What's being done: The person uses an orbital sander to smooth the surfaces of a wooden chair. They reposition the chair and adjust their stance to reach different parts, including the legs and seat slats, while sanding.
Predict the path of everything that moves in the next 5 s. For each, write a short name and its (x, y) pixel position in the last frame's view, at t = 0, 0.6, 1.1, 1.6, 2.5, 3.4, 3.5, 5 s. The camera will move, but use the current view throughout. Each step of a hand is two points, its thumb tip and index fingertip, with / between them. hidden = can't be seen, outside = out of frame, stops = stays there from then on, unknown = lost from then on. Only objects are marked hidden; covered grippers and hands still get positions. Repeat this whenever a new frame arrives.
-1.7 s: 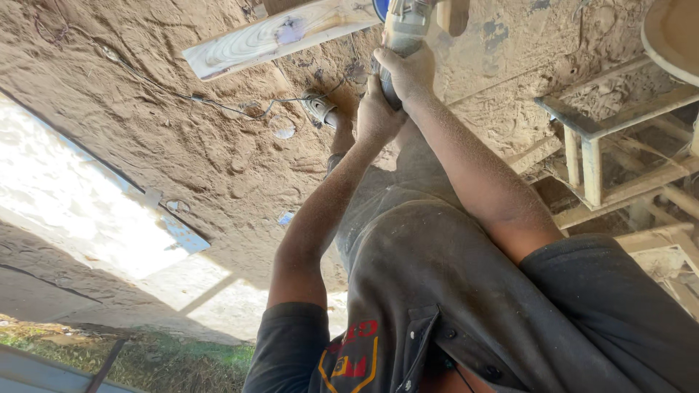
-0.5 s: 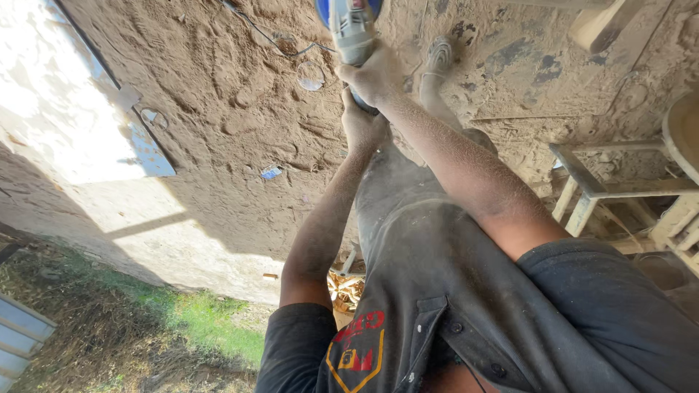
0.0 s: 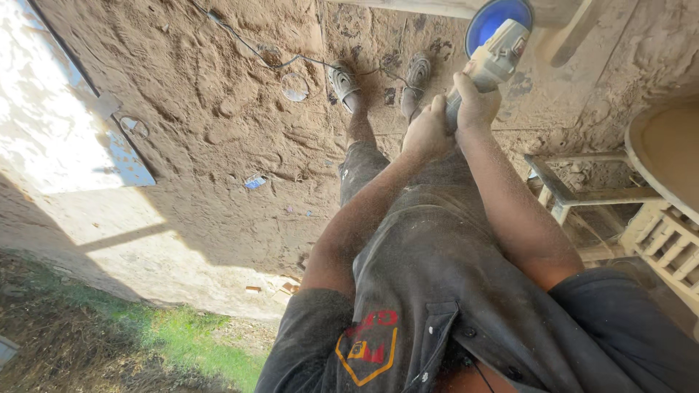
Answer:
electric sander with blue disc: (488, 66) (352, 53) (380, 48) (428, 70) (499, 65) (497, 77) (535, 86) outside
black power cord: (300, 58) (300, 58) (300, 58) (300, 58) (300, 58) (300, 58) (300, 58) (507, 103)
left hand: (454, 134)/(441, 104) (393, 108)/(364, 95) (399, 112)/(373, 89) (403, 124)/(387, 85) (467, 118)/(451, 79) (456, 136)/(443, 96) (463, 148)/(460, 104) (655, 172)/(624, 175)
right hand: (460, 75)/(470, 67) (341, 87)/(354, 65) (359, 77)/(375, 59) (395, 81)/(406, 70) (473, 72)/(483, 65) (468, 84)/(481, 76) (510, 87)/(525, 73) outside

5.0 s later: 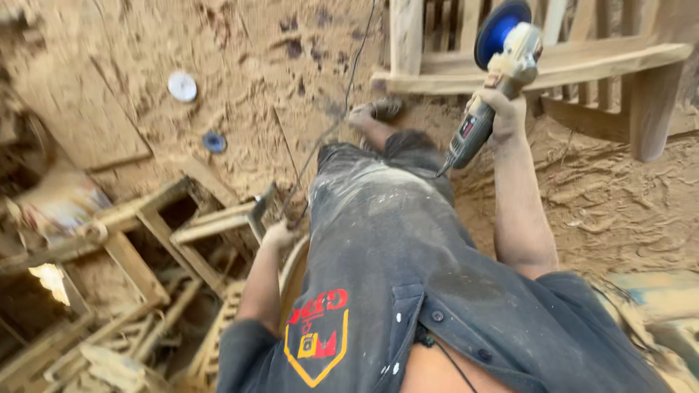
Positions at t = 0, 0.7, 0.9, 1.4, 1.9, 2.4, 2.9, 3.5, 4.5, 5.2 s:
electric sander with blue disc: (502, 76) (399, 111) (424, 113) (402, 113) (452, 117) (465, 118) (560, 114) (623, 111) (544, 122) (499, 125)
black power cord: (315, 147) (350, 129) stops
left hand: (308, 233)/(297, 224) (432, 157)/(406, 151) (447, 168)/(421, 159) (437, 160)/(413, 155) (448, 174)/(428, 155) (491, 168)/(461, 160) (586, 167)/(547, 151) (626, 161)/(595, 140) (572, 179)/(532, 163) (507, 181)/(480, 161)
right hand: (484, 94)/(487, 83) (390, 134)/(405, 119) (411, 138)/(423, 127) (396, 138)/(408, 123) (430, 135)/(436, 129) (453, 143)/(465, 128) (544, 135)/(556, 125) (608, 121)/(616, 112) (531, 149)/(539, 136) (482, 143)/(490, 135)

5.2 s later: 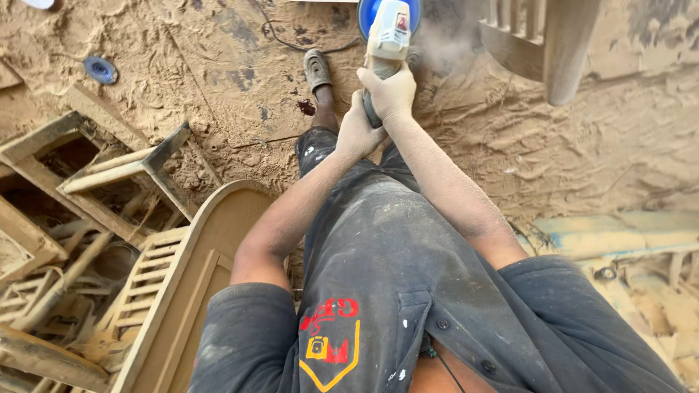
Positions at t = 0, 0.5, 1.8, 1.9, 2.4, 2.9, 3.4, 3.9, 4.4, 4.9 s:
electric sander with blue disc: (387, 48) (252, 38) (580, 32) (555, 32) (412, 48) (303, 41) (195, 43) outside outside outside
black power cord: (293, 47) (293, 47) (293, 47) (293, 47) (293, 47) (279, 60) (255, 82) (208, 125) (216, 6) outside
left hand: (396, 122)/(369, 96) (296, 104)/(267, 91) (523, 98)/(521, 58) (505, 96)/(499, 55) (389, 107)/(375, 64) (306, 101)/(283, 63) (235, 92)/(205, 68) (162, 170)/(156, 173) outside outside
right hand: (363, 72)/(381, 61) (245, 70)/(266, 53) (557, 37)/(565, 26) (531, 40)/(534, 34) (384, 63)/(398, 53) (275, 63)/(297, 44) (168, 52)/(179, 22) outside outside outside

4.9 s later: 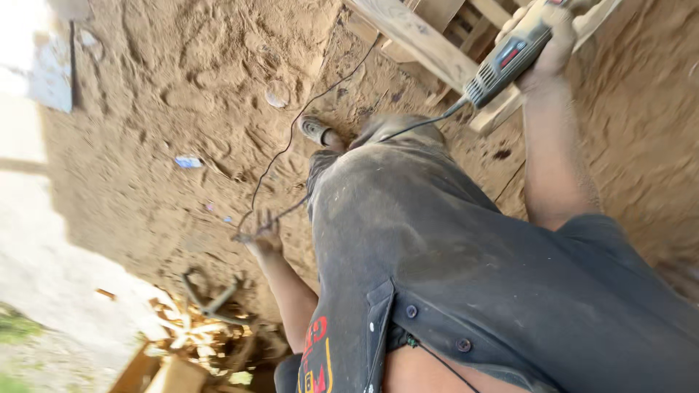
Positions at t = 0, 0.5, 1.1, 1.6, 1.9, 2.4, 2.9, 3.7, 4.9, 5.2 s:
electric sander with blue disc: (526, 42) (519, 40) outside outside outside outside outside outside outside outside
black power cord: (289, 210) (176, 62) outside outside outside outside outside outside stops
left hand: (226, 237)/(241, 216) outside outside outside outside outside unknown
right hand: (550, 10)/(533, 9) (539, 27)/(527, 20) outside outside outside outside outside outside outside outside

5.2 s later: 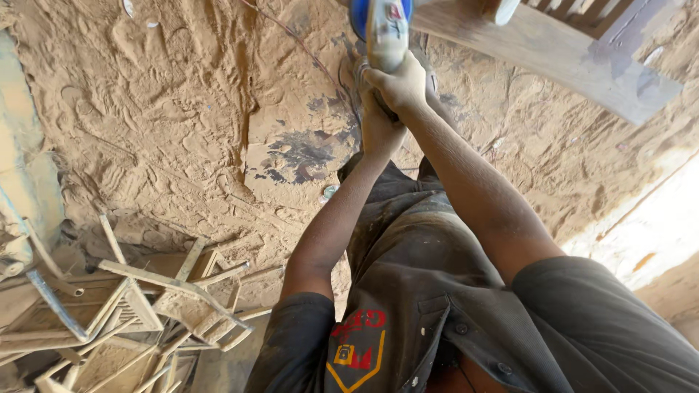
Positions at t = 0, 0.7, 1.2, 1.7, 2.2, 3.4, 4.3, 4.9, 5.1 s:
electric sander with blue disc: (386, 39) (429, 46) (408, 71) (361, 63) (392, 69) (423, 46) (495, 104) (448, 86) (481, 101)
left hand: (407, 112)/(382, 90) (407, 97)/(396, 61) (396, 130)/(379, 96) (376, 113)/(348, 90) (405, 128)/(382, 108) (408, 103)/(389, 67) (459, 158)/(449, 134) (468, 142)/(442, 119) (484, 163)/(463, 142)
right hand: (377, 73)/(390, 62) (411, 45)/(419, 39) (386, 82)/(395, 77) (343, 72)/(357, 61) (379, 90)/(389, 80) (403, 49)/(411, 48) (467, 120)/(472, 111) (433, 111)/(446, 98) (465, 130)/(475, 121)

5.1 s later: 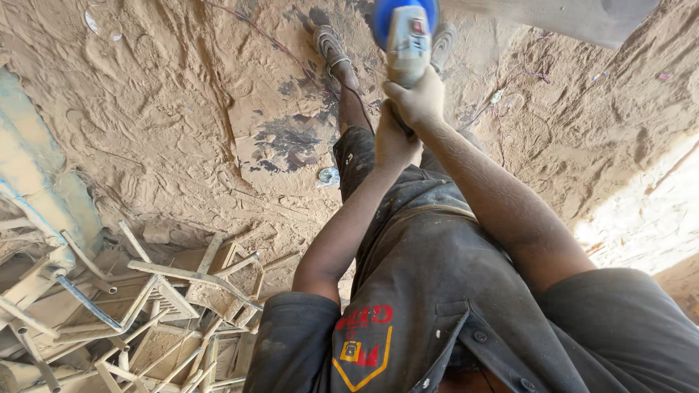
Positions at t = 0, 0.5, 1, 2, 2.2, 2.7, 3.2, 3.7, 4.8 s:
electric sander with blue disc: (407, 50) (415, 21) (497, 45) (513, 38) (524, 46) (490, 26) (526, 49) (491, 19) (454, 20)
left hand: (426, 122)/(400, 102) (434, 88)/(405, 65) (458, 114)/(444, 85) (518, 113)/(484, 76) (520, 111)/(498, 76) (513, 98)/(480, 64) (518, 120)/(492, 81) (507, 85)/(477, 58) (478, 96)/(456, 75)
right hand: (391, 88)/(406, 75) (398, 47)/(415, 31) (462, 65)/(466, 61) (494, 59)/(511, 49) (505, 64)/(516, 56) (472, 53)/(489, 37) (505, 66)/(517, 58) (475, 40)/(483, 31) (443, 63)/(462, 46)

